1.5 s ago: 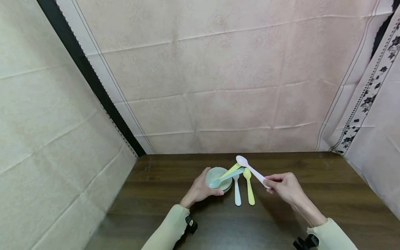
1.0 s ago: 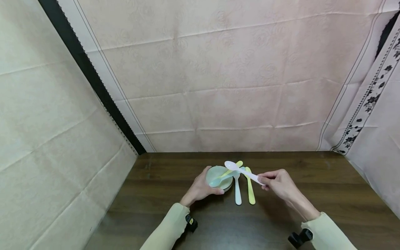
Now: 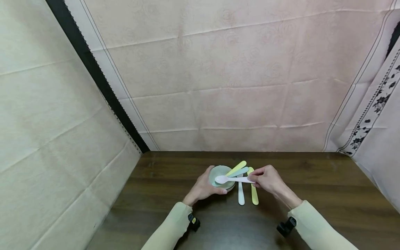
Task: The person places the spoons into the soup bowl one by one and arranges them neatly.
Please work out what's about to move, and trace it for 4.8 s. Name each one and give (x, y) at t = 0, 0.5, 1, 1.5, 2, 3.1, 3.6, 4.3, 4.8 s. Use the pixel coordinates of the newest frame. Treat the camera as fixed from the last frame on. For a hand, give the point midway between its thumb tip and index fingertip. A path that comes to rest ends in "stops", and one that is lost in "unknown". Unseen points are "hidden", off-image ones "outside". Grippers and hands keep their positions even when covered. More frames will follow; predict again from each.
right hand: (247, 178) (243, 178) (245, 175) (245, 175) (249, 178) (254, 192) (254, 196) (254, 199) (253, 200)

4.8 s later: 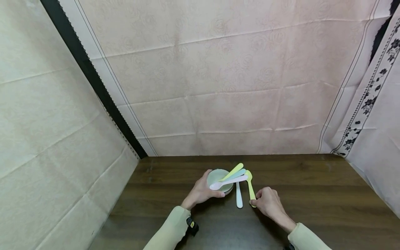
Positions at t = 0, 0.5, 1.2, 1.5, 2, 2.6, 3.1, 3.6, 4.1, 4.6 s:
yellow plastic spoon: (251, 188) (251, 188) (250, 187) (250, 187) (250, 187) (253, 185) (256, 182) (259, 175) (259, 173) (257, 172)
right hand: (250, 202) (251, 202) (252, 202) (251, 202) (252, 201) (254, 199) (257, 195) (261, 188) (262, 184) (262, 182)

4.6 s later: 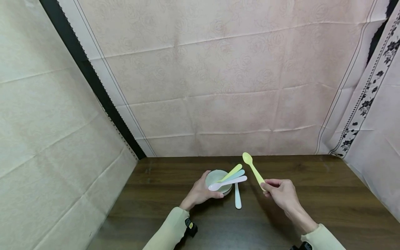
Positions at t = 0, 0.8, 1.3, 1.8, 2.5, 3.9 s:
yellow plastic spoon: (256, 172) (248, 174) (241, 179) (234, 186) (228, 188) (227, 185)
right hand: (260, 183) (256, 184) (251, 186) (244, 190) (239, 190) (241, 180)

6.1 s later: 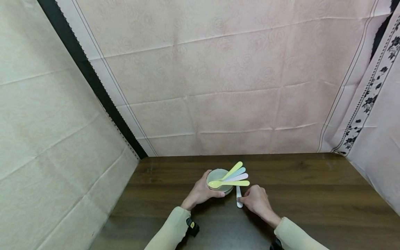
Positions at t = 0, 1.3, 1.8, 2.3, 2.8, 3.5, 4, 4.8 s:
pale blue plastic spoon: (238, 190) (237, 190) (239, 189) (244, 188) (249, 184) (259, 177) (259, 174) (250, 174)
right hand: (239, 202) (236, 202) (238, 200) (243, 199) (248, 195) (258, 189) (260, 184) (256, 182)

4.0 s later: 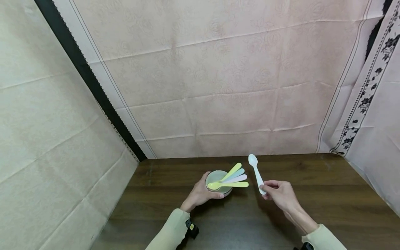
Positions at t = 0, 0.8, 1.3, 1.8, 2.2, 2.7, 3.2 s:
pale blue plastic spoon: (258, 174) (249, 175) (241, 177) (235, 181) (231, 186) (228, 188) (228, 189)
right hand: (259, 185) (255, 183) (249, 184) (244, 187) (240, 189) (238, 189) (244, 188)

